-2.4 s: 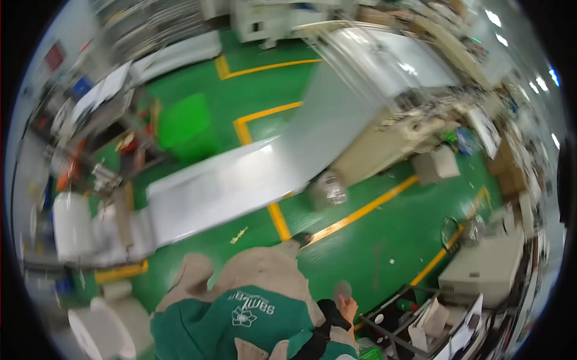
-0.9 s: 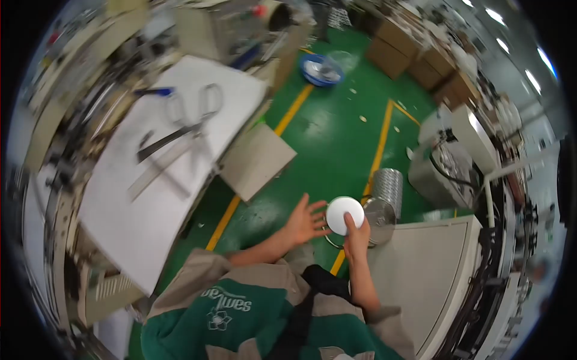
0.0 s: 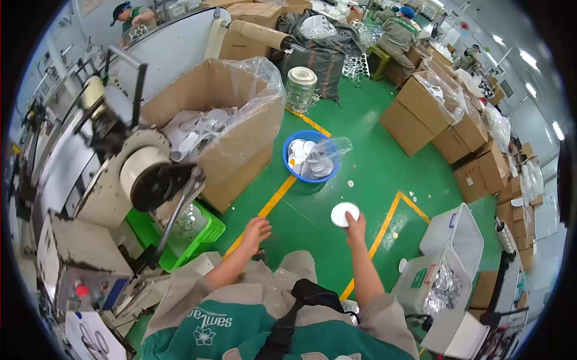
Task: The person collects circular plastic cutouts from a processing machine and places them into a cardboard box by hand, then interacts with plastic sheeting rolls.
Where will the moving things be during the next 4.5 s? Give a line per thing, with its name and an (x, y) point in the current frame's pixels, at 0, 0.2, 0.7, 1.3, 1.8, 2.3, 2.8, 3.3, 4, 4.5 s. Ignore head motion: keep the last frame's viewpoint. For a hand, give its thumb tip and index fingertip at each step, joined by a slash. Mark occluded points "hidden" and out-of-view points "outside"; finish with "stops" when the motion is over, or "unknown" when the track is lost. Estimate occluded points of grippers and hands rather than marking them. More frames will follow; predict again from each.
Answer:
stack of white round cutouts: (344, 214) (352, 159) hidden hidden hidden hidden hidden hidden hidden hidden
stack of white round cutouts: hidden hidden hidden hidden hidden (226, 91) (191, 87) (158, 80) (174, 79) (187, 73)
silver-white sheet with round holes: (185, 135) (185, 135) (185, 135) (185, 135) (154, 130) (167, 85) (153, 94) (161, 91) (146, 111) (146, 111)
left hand: (263, 223)/(263, 220) (232, 218)/(231, 217) (267, 227)/(266, 232) (197, 128)/(193, 133) (191, 136)/(185, 144) (194, 98)/(182, 108) (175, 90)/(170, 102) (156, 98)/(157, 100) (96, 247)/(93, 283) (192, 110)/(181, 123)
right hand: (346, 214)/(351, 210) (353, 157)/(358, 158) (325, 143)/(327, 145) (306, 117)/(309, 128) (254, 91)/(254, 93) (224, 88)/(223, 90) (191, 78)/(188, 79) (160, 74)/(156, 81) (176, 72)/(175, 78) (189, 68)/(184, 74)

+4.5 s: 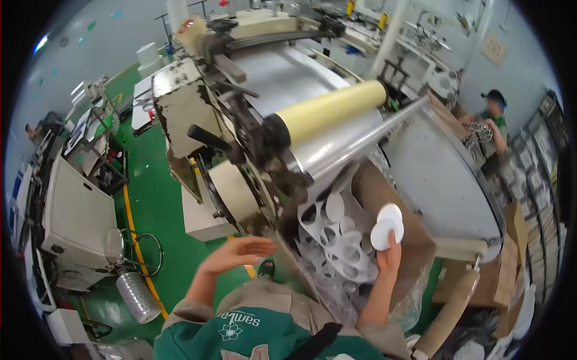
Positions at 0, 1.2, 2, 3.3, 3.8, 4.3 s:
stack of white round cutouts: (387, 229) (344, 185) (377, 189) (369, 206) (384, 191) (340, 180)
silver-white sheet with round holes: (329, 193) (340, 198) (344, 187) (346, 184) (346, 181) (342, 205)
left hand: (255, 251)/(263, 233) (326, 182)/(332, 181) (320, 173)/(324, 170) (316, 166)/(322, 161) (306, 158)/(311, 152) (324, 182)/(332, 179)
right hand: (392, 231)/(389, 224) (351, 185)/(350, 176) (380, 191)/(377, 184) (375, 206)/(371, 200) (386, 190)/(386, 182) (343, 175)/(341, 167)

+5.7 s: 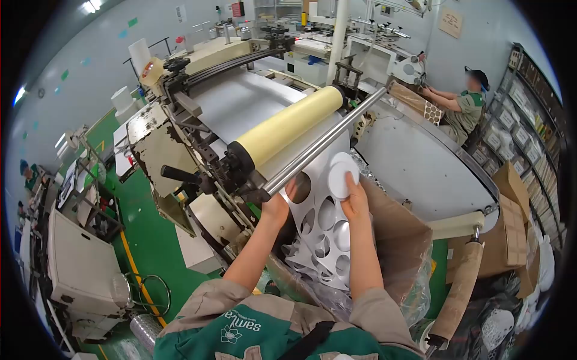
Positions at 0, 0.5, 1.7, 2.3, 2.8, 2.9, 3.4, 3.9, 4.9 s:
stack of white round cutouts: (343, 176) (330, 187) hidden hidden hidden hidden hidden hidden hidden
stack of white round cutouts: hidden hidden hidden (372, 229) (336, 210) (362, 212) (322, 186) (310, 189) (316, 193)
silver-white sheet with round holes: (317, 193) (310, 196) (315, 191) (326, 200) (317, 186) (318, 189) (315, 211) (316, 210) (309, 224)
left hand: (274, 177)/(281, 170) (282, 183)/(295, 180) (293, 191)/(294, 186) (303, 195)/(300, 195) (318, 211)/(321, 211) (307, 199)/(307, 195) (289, 188)/(295, 184) (301, 206)/(307, 204) (302, 198)/(308, 201)
right hand: (349, 175)/(345, 169) (340, 191)/(342, 186) outside (380, 229)/(375, 224) (342, 208)/(346, 196) (367, 214)/(369, 204) (331, 185)/(329, 180) (311, 187)/(315, 178) (317, 197)/(315, 183)

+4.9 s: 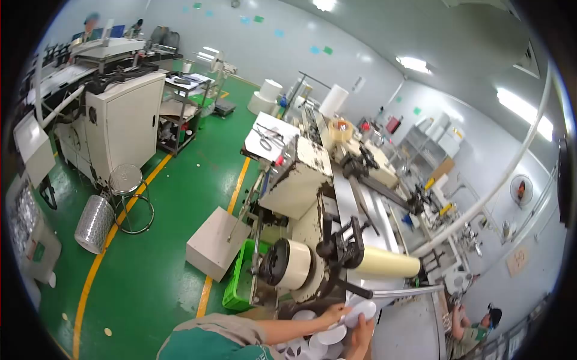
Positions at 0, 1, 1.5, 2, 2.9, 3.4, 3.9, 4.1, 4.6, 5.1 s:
stack of white round cutouts: (361, 313) (374, 315) (370, 307) (370, 322) (368, 330) (361, 351) (378, 327) (360, 333) (362, 311) (367, 311)
silver-white sheet with round holes: (335, 326) (347, 314) (356, 313) (358, 317) (355, 316) (362, 318) (357, 322) (362, 312) (346, 325) (342, 323)
left hand: (351, 309)/(349, 313) (355, 303)/(353, 306) (354, 310)/(353, 313) (358, 307)/(360, 307) (346, 316)/(347, 315) (352, 308)/(351, 305) (351, 306)/(349, 308) (348, 322)/(347, 323) (353, 303)/(355, 305) (348, 301)/(348, 301)
right hand: (360, 316)/(366, 307) (372, 318)/(375, 312) (367, 310)/(372, 306) (372, 324)/(373, 318) (373, 332)/(375, 325) (366, 352)/(368, 349) (382, 329)/(386, 321) (366, 334)/(369, 329) (367, 312)/(368, 306) (371, 313)/(373, 307)

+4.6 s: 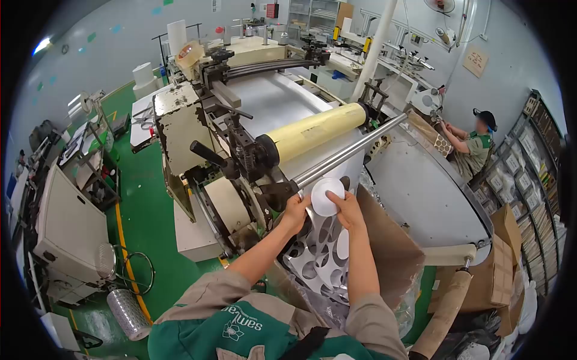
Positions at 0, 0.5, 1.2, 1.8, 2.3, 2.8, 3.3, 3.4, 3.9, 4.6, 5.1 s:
stack of white round cutouts: (327, 196) (330, 193) (348, 197) (375, 219) (329, 193) (376, 214) (335, 201) (352, 212) (336, 195) (364, 209) (340, 203)
silver-white sheet with round holes: (323, 220) (321, 219) (317, 193) (333, 190) (350, 179) (342, 192) (354, 183) (339, 190) (354, 185) (339, 191) (347, 180)
left hand: (311, 195)/(316, 194) (308, 195)/(310, 194) (291, 178)/(296, 176) (293, 183)/(298, 179) (305, 196)/(310, 192) (293, 173)/(299, 171) (308, 197)/(311, 194) (302, 189)/(305, 185) (306, 191)/(310, 187) (302, 186)/(307, 184) (307, 197)/(310, 192)
right hand: (332, 194)/(331, 187) (335, 193)/(335, 185) (352, 196)/(349, 190) (380, 219)/(381, 214) (335, 196)/(334, 187) (381, 213)/(380, 207) (341, 202)/(340, 194) (358, 212)/(358, 207) (341, 194)/(339, 185) (367, 209)/(365, 202) (346, 204)/(346, 198)

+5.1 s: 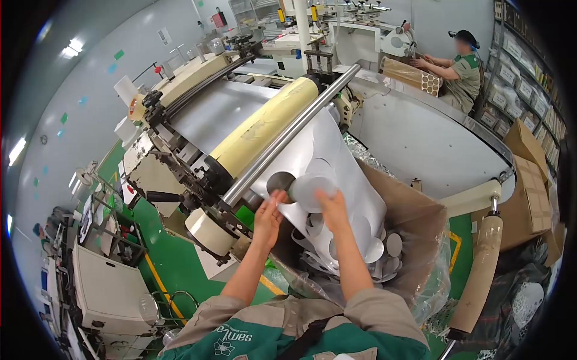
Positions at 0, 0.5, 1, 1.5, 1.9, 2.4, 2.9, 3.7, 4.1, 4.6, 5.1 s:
stack of white round cutouts: (314, 192) (310, 193) (352, 193) (294, 190) (355, 193) (287, 192) (357, 190) (356, 192) (303, 195) (363, 192) (286, 188)
silver-white sheet with round holes: (311, 165) (295, 169) (302, 182) (299, 163) (303, 181) (299, 165) (300, 182) (301, 179) (305, 164) (305, 184) (315, 171)
left hand: (272, 199)/(277, 192) (258, 186)/(265, 177) (256, 189)/(262, 181) (269, 194)/(275, 189) (252, 188)/(258, 180) (274, 201)/(281, 195) (253, 183)/(257, 175) (247, 181)/(254, 173) (269, 189)/(276, 183) (253, 185)/(259, 180) (269, 196)/(276, 189)
right hand: (318, 191)/(319, 183) (314, 193)/(313, 182) (358, 191)/(358, 184) (299, 190)/(300, 177) (359, 189)/(362, 184) (291, 194)/(293, 182) (360, 188)/(360, 180) (361, 190)/(364, 183) (307, 193)/(308, 181) (370, 191)/(370, 184) (291, 187)/(292, 178)

